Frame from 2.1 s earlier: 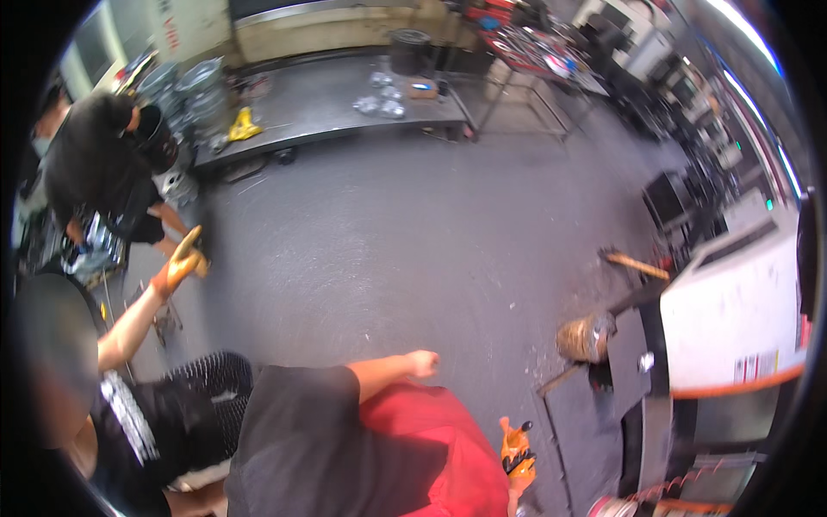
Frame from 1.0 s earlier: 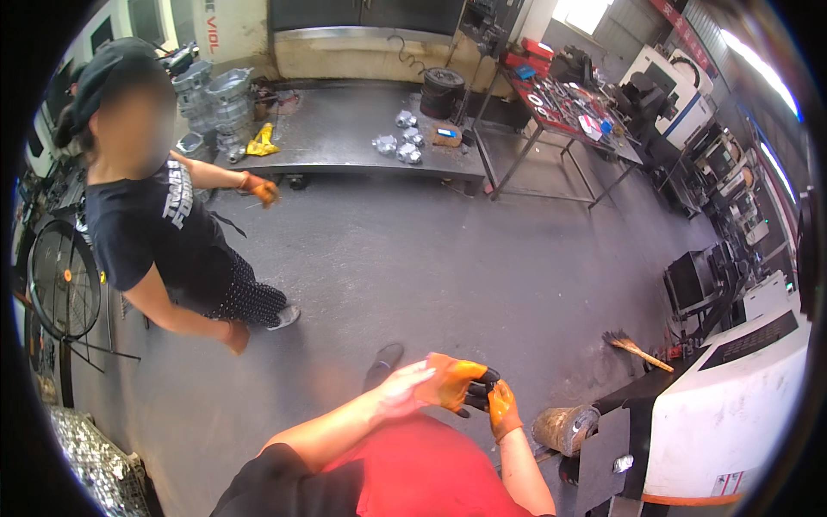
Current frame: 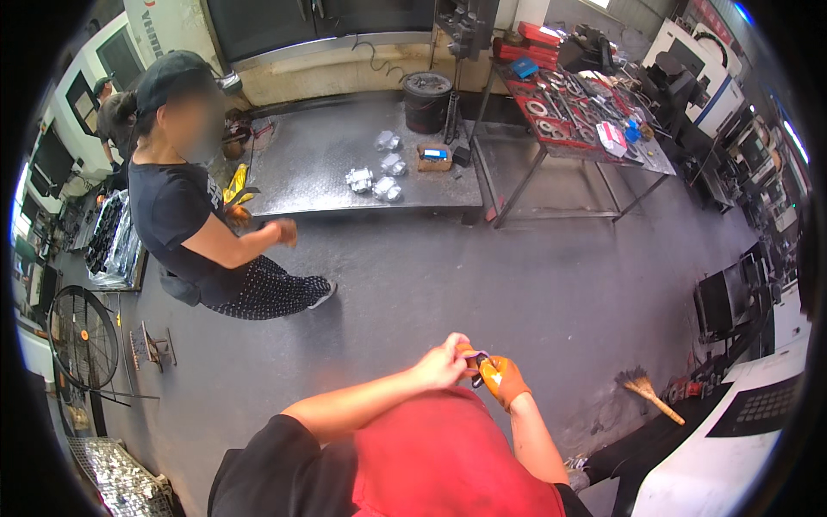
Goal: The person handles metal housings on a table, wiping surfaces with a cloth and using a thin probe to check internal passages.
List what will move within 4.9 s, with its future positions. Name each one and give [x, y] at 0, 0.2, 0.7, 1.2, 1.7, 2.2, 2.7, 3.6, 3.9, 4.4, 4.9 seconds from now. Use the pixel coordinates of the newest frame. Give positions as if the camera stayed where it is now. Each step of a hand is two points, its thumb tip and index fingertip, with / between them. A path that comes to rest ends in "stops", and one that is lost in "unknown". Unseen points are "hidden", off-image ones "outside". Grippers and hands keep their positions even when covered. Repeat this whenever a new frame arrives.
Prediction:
left hand: [465, 359]/[469, 348] [484, 333]/[478, 338] [491, 223]/[499, 216] [404, 185]/[406, 192] [349, 181]/[347, 182] [317, 194]/[316, 196] [291, 188]/[289, 192] [246, 202]/[243, 214] [232, 210]/[231, 218] [234, 220]/[233, 224] [250, 232]/[249, 231]
right hand: [479, 363]/[476, 371] [507, 328]/[508, 341] [491, 253]/[503, 261] [404, 199]/[413, 203] [368, 173]/[374, 178] [360, 163]/[362, 168] [348, 176]/[356, 179] [245, 210]/[239, 212] [235, 197]/[232, 196] [237, 202]/[234, 204] [238, 205]/[231, 204]

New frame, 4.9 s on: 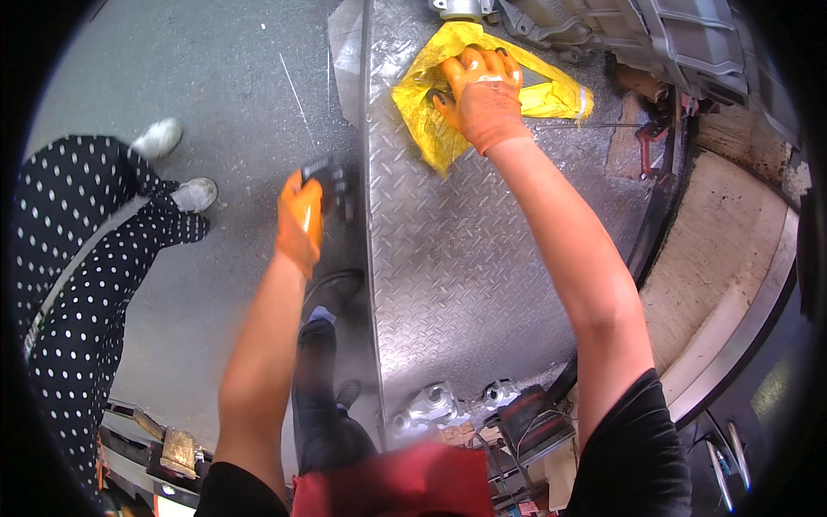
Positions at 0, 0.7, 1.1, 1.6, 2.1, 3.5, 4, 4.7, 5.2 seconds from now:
bundle of thin metal wires: hidden hidden hidden hidden [348, 139] [426, 433] stops
thin metal wire strands: hidden hidden hidden hidden hidden hidden hidden [414, 435] [422, 455]
left hand: [320, 178]/[332, 163] [414, 356]/[430, 348] [371, 301]/[387, 283] [380, 70]/[376, 66] [326, 79]/[329, 79] [348, 454]/[350, 451] [342, 425]/[346, 424] [355, 436]/[360, 434] [395, 473]/[397, 469]
right hand: [442, 96]/[449, 66] [450, 99]/[456, 73] [454, 96]/[464, 75] [440, 99]/[451, 87] [374, 136]/[369, 128] [409, 433]/[404, 430] [382, 443]/[383, 441] [385, 449]/[385, 445] [372, 460]/[377, 455]

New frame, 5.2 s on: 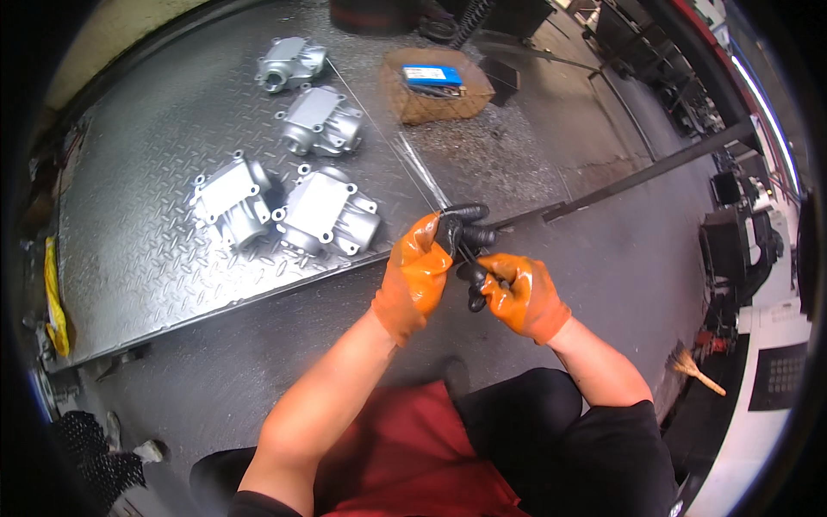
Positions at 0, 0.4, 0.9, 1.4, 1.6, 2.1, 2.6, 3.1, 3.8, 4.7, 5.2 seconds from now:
silver metal housing: [326, 211] [326, 211] [326, 213] [334, 234] stops
thin metal wire strands: [394, 158] [403, 234] [375, 189] [443, 193] [442, 202] [441, 224] [410, 236] [401, 234] [398, 234] [396, 241] [393, 252]
left hand: [455, 235]/[480, 217] [438, 310]/[453, 299] [308, 254]/[300, 233] [349, 294]/[362, 273] [336, 291]/[375, 260] [333, 295]/[366, 282] [347, 296]/[357, 284] [349, 288]/[359, 278] [359, 282]/[358, 275] [377, 291]/[367, 278] [372, 301]/[357, 277]
right hand: [481, 287]/[475, 270] [427, 262]/[411, 245] [368, 186]/[356, 187] [448, 169]/[425, 176] [466, 170]/[441, 171] [416, 253]/[407, 237] [391, 255]/[388, 239] [388, 256]/[381, 231] [391, 250]/[382, 229] [377, 261]/[370, 244] [384, 259]/[378, 243]

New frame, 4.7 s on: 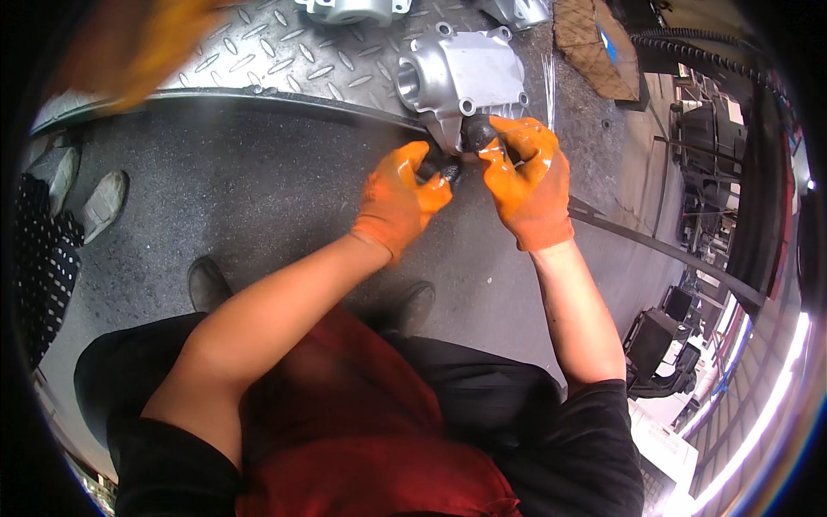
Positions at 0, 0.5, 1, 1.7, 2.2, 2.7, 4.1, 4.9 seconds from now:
thin metal wire strands: [510, 147] [491, 154] [463, 191] [476, 202] [487, 201] [469, 204] [490, 191] [495, 179]
left hand: [436, 180]/[428, 158] [419, 186]/[412, 149] [453, 211]/[475, 193] [464, 171]/[492, 176] [474, 209]/[498, 183] [463, 203]/[475, 197] [474, 190]/[493, 178] [474, 177]/[486, 170]
right hand: [491, 154]/[493, 131] [494, 157]/[493, 136] [485, 236]/[499, 218] [513, 210]/[510, 186] [503, 213]/[516, 192] [488, 211]/[497, 200] [499, 175]/[496, 182] [512, 210]/[525, 195]

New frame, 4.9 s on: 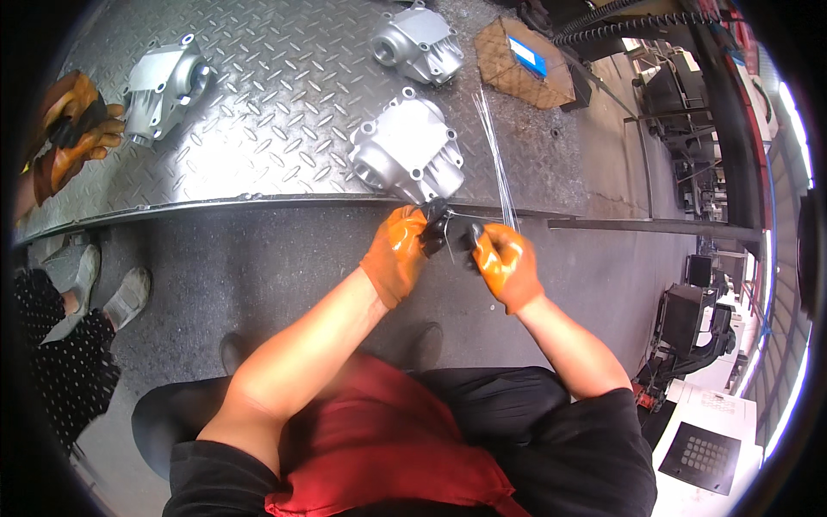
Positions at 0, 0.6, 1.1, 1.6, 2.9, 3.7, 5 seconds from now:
silver metal housing: [407, 146] [411, 145] [324, 85] [279, 51] stops
silver metal housing: [417, 45] [417, 45] [417, 45] [421, 46] [383, 160] stops
thin metal wire strands: [450, 220] [449, 215] [368, 158] [279, 103] stops
thin metal wire strands: hidden hidden hidden hidden [507, 167] [500, 154] [538, 169]
left hand: [435, 222]/[442, 214] [426, 211]/[429, 209] [319, 145]/[324, 144] [412, 54]/[372, 36] [444, 275]/[463, 235] [446, 280]/[466, 260] [478, 256]/[480, 252]
right hand: [471, 242]/[480, 226] [497, 184]/[505, 166] [352, 95]/[377, 94] [440, 30]/[453, 36] [526, 227]/[526, 220] [517, 221]/[515, 216] [492, 230]/[481, 204]

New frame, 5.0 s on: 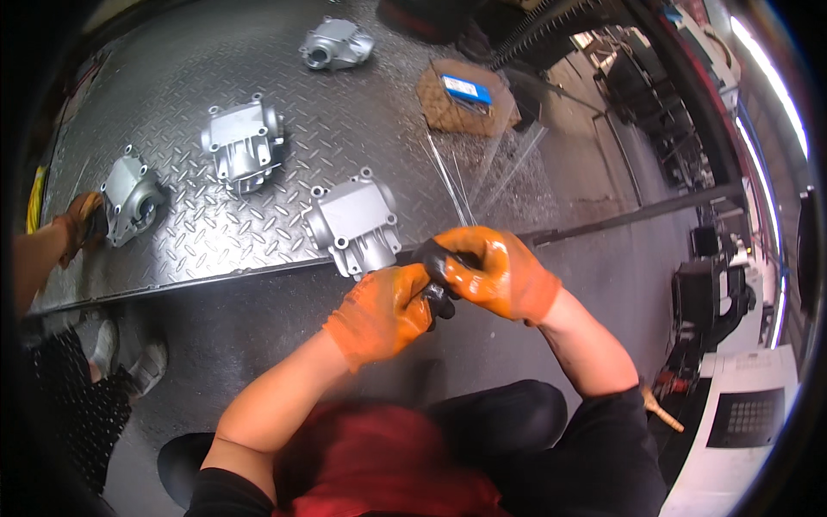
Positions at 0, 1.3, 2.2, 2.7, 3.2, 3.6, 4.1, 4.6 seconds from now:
silver metal housing: [354, 224] [374, 220] [379, 220] [375, 221] [376, 221] [377, 220] [374, 220] [370, 226]
thin metal wire strands: [481, 207] [472, 212] [446, 216] [451, 234] [451, 223] [458, 237] [437, 209] [434, 209]
left hand: [438, 296]/[444, 292] [348, 229]/[334, 163] [354, 243]/[339, 194] [350, 245]/[338, 193] [351, 248]/[338, 195] [353, 243]/[337, 193] [355, 243]/[339, 187] [352, 240]/[333, 194]
right hand: [446, 271]/[436, 249] [430, 238]/[425, 224] [424, 248]/[404, 232] [421, 241]/[415, 232] [428, 226]/[421, 219] [423, 250]/[419, 234] [404, 241]/[407, 235] [411, 235]/[415, 232]

